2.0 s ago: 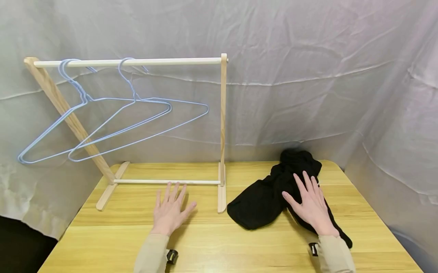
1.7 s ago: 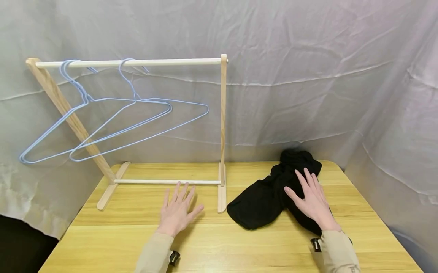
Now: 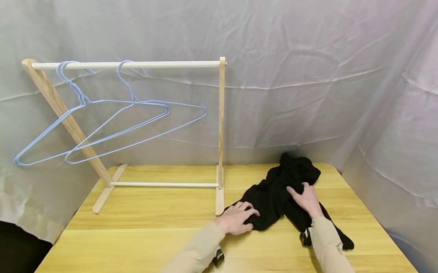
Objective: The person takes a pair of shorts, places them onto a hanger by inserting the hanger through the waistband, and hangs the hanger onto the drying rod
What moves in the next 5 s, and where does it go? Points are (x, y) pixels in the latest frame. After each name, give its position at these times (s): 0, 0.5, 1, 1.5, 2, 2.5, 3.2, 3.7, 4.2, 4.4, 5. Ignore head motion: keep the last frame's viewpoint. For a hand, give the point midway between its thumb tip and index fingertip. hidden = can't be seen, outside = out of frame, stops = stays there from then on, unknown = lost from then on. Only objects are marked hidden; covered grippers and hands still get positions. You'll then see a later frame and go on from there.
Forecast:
black shorts with white drawstring: (279, 193) (282, 203) (282, 199) (268, 211) (267, 213) (266, 212) (266, 213) (267, 216) (268, 216) (270, 214) hidden
left hand: (257, 221) (248, 231) (236, 204) (206, 201) (230, 196) (256, 189) (265, 194) (264, 191) (261, 196) (257, 195) unknown
right hand: (296, 185) (298, 196) (307, 185) unknown

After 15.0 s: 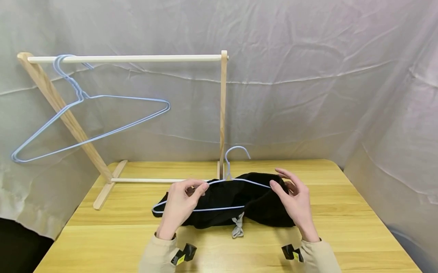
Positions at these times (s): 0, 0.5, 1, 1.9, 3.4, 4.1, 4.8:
light blue wire hanger: (229, 181) (240, 185) (240, 186) (254, 185) (286, 171) (290, 170) (292, 169)
left hand: (210, 186) (218, 193) (218, 193) (233, 195) (228, 227) (227, 230) (216, 221)
right hand: (274, 177) (276, 179) (278, 178) (267, 180) (289, 172) (292, 171) (294, 170)

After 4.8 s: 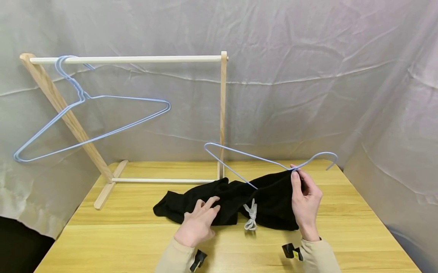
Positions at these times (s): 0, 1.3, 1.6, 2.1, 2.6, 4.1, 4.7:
light blue wire hanger: (291, 169) (297, 169) (297, 169) (285, 174) (276, 180) (251, 187) (242, 179)
left hand: (216, 221) (206, 202) (194, 191) (183, 185) (179, 187) (224, 194) (214, 188)
right hand: (293, 170) (300, 170) (298, 171) (287, 176) (278, 182) (256, 187) (267, 181)

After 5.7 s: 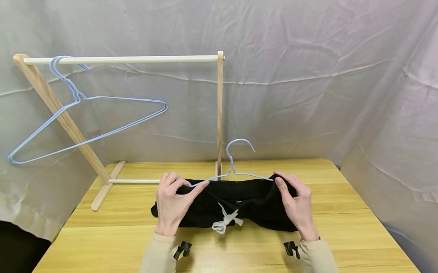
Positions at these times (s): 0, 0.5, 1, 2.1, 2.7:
light blue wire hanger: (232, 174) (231, 173) (230, 172) (218, 161) hidden
left hand: (201, 187) (199, 187) (198, 185) (193, 170) unknown
right hand: (277, 176) (276, 177) (274, 177) (255, 155) unknown

